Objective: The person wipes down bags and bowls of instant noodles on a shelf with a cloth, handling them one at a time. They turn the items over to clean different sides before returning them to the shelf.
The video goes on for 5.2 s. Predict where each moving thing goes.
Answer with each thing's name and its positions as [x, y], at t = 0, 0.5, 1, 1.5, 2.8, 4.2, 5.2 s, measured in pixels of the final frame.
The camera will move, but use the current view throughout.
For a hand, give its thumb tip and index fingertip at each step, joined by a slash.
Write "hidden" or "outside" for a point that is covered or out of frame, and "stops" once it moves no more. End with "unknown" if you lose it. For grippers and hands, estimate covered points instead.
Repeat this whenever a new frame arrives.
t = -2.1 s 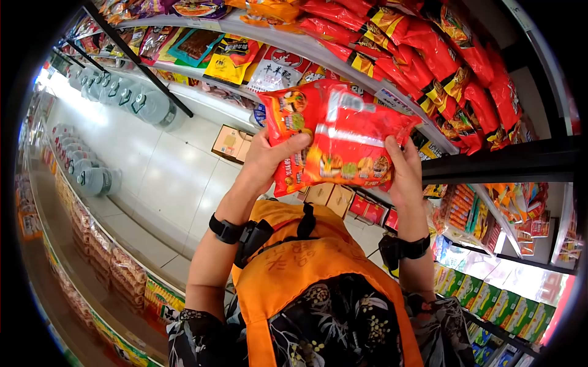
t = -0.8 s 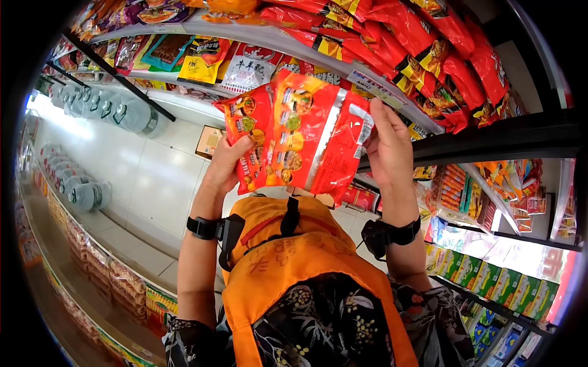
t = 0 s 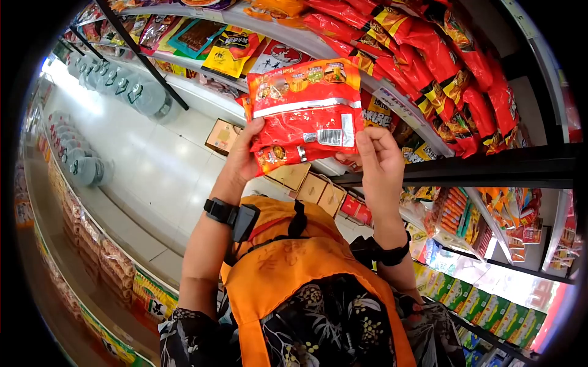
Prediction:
red instant noodle bag: [283, 154] [271, 146] [268, 153] [300, 166] [297, 175] [277, 144] [282, 150]
red instant noodle bag: [305, 108] [302, 107] [301, 110] [308, 110] [324, 121] [490, 41] [490, 41]
left hand: [263, 121]/[281, 116] [251, 111]/[266, 104] [254, 119]/[269, 110] [282, 150]/[291, 134] [302, 163]/[302, 136] [260, 157]/[263, 129] [271, 161]/[275, 138]
right hand: [364, 134]/[357, 134] [352, 147]/[344, 144] [341, 151]/[342, 125] [369, 118]/[363, 100] [336, 160]/[352, 113] outside outside

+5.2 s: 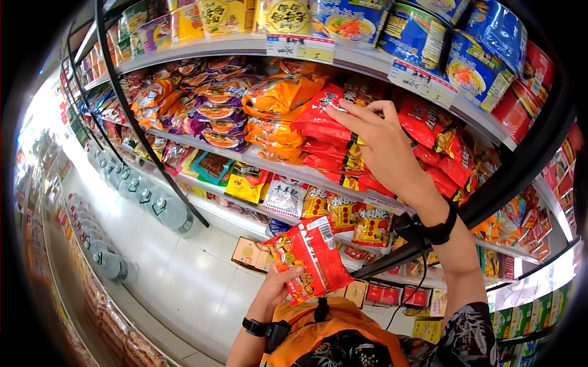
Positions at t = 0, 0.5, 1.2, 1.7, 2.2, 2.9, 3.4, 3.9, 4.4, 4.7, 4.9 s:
red instant noodle bag: [308, 260] [311, 261] [293, 227] [283, 227] [291, 218] [284, 171] [319, 170] [300, 216] [302, 256] [296, 259] [295, 262]
red instant noodle bag: [329, 116] [413, 133] [425, 128] stops
red instant noodle bag: [329, 147] [329, 147] [329, 147] [332, 117] [346, 97] [392, 132] [404, 137] [366, 192] [339, 229] [338, 234] [337, 227]
left hand: [302, 268]/[301, 252] [301, 272]/[299, 252] [277, 231]/[284, 223] [263, 231]/[272, 221] [276, 221]/[282, 211] [265, 158]/[272, 149] [321, 157]/[320, 153] [284, 206]/[292, 198] [312, 250]/[305, 228] [311, 251]/[304, 229] [304, 244]/[303, 229]
right hand: [370, 138]/[336, 113] [447, 170]/[432, 144] [438, 164]/[442, 130] [334, 134]/[336, 102] [360, 110]/[362, 90] [452, 116]/[439, 116] [464, 146]/[446, 136] [421, 173]/[406, 170] [382, 196]/[372, 197] [381, 191]/[371, 192] [379, 188]/[370, 188]

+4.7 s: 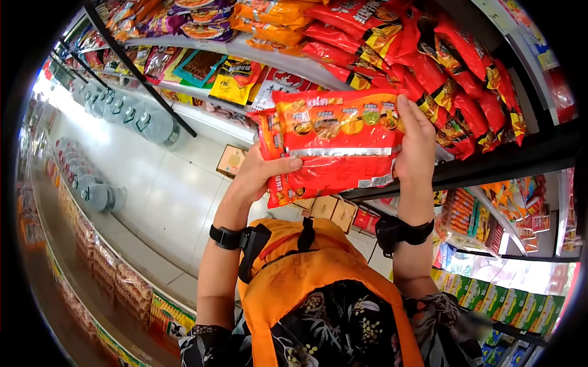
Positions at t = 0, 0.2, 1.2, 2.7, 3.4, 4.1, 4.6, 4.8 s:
red instant noodle bag: [280, 170] [278, 173] [288, 169] [262, 167] [264, 160] [278, 173] [272, 156] [269, 156]
red instant noodle bag: [338, 142] [336, 135] [315, 120] [287, 128] [309, 133] [315, 168] [313, 166] [310, 165]
left hand: [300, 160]/[294, 132] [292, 150]/[293, 131] [265, 134]/[280, 131] [257, 134]/[271, 128] [242, 147]/[265, 140] [258, 166]/[287, 150] [288, 170]/[290, 148] [284, 168]/[285, 146]
right hand: [404, 98]/[389, 97] [399, 97]/[386, 95] [374, 138]/[373, 106] [299, 178]/[309, 142] [360, 145]/[338, 109] [339, 117]/[337, 102] [349, 117]/[347, 101] [349, 119]/[349, 96]

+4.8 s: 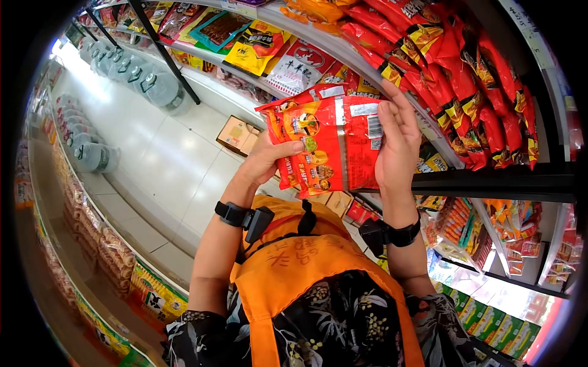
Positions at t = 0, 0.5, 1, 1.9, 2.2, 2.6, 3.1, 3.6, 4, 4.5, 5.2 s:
red instant noodle bag: [287, 128] [289, 120] [291, 120] [296, 110] [289, 132] [274, 114] [269, 46] [277, 8] [276, 26] outside [275, 49]
red instant noodle bag: [333, 145] [337, 144] [336, 142] [324, 161] [365, 78] outside [422, 8] [432, 5] stops
red instant noodle bag: hidden hidden hidden [399, 10] [399, 10] [399, 10] [399, 10] [396, 14] outside [449, 7] [333, 69]
left hand: [303, 143]/[304, 121] [303, 144]/[303, 118] [304, 143]/[303, 117] [286, 134]/[299, 127] [261, 121]/[276, 114] [248, 112]/[265, 102] [219, 37]/[251, 32] outside [237, 10]/[265, 10] outside [237, 45]/[276, 49]
right hand: [384, 105]/[386, 83] [388, 105]/[390, 80] [387, 100]/[386, 77] [343, 145]/[358, 91] [454, 113]/[473, 54] outside [439, 21]/[440, 12] [408, 25]/[413, 15] outside [499, 13]/[495, 20] [429, 68]/[407, 69]

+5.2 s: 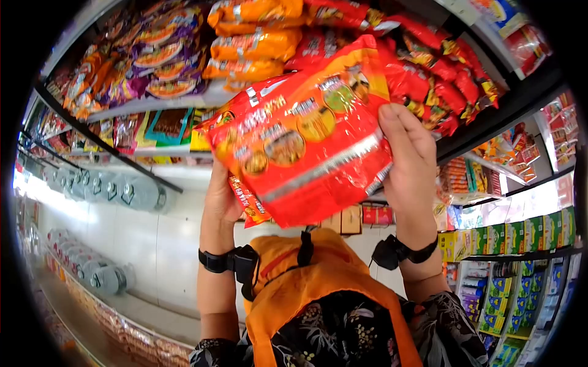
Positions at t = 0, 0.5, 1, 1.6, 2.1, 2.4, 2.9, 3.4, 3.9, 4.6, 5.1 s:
red instant noodle bag: [246, 138] [215, 182] [223, 187] [218, 185] [220, 173] [223, 174] [230, 162] [243, 193] [232, 196] [215, 188] [98, 243]
red instant noodle bag: [308, 138] [258, 177] [259, 172] [253, 173] [260, 173] [264, 173] [269, 173] [387, 2] [358, 11] outside hidden
left hand: [215, 153]/[245, 134] [228, 189]/[235, 175] [227, 182]/[241, 173] [223, 184]/[235, 172] [233, 192]/[235, 175] [240, 195]/[239, 176] [244, 200]/[243, 180] [229, 212]/[228, 189] [217, 214]/[218, 191] [177, 196]/[201, 175] [89, 253]/[97, 243]
right hand: [389, 108]/[371, 115] [300, 174]/[294, 164] [306, 172]/[289, 168] [301, 181]/[284, 165] [309, 174]/[297, 153] [315, 172]/[302, 151] [292, 195]/[296, 158] [455, 61]/[461, 19] [424, 37]/[402, 9] [265, 108]/[249, 52] [107, 246]/[104, 224]

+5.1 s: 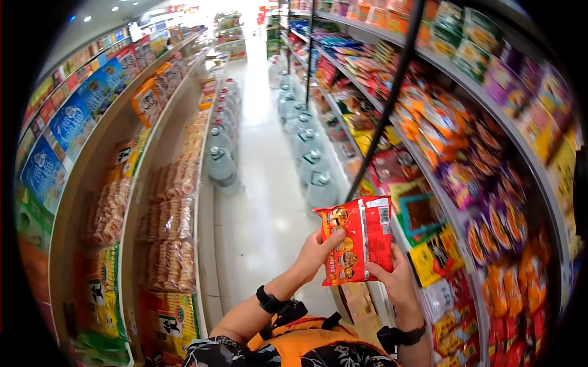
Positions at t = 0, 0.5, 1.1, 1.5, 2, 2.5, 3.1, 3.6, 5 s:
red instant noodle bag: [356, 240] [275, 132] [257, 73] [246, 58] [259, 41] [249, 34] [253, 28] [249, 27] [255, 21]
left hand: [341, 230]/[345, 230] [237, 121]/[265, 132] [246, 73]/[248, 74] [238, 57]/[241, 59] [255, 42]/[254, 44] [245, 36]/[245, 37] [248, 28]/[250, 30] [244, 27]/[246, 29] [253, 21]/[253, 22]
right hand: [369, 263]/[377, 243] [300, 137]/[294, 125] [279, 70]/[278, 68] [257, 53]/[257, 56] [265, 37]/[267, 40] [255, 32]/[256, 32] [259, 27]/[259, 28] [252, 25]/[253, 26] [258, 20]/[259, 21]

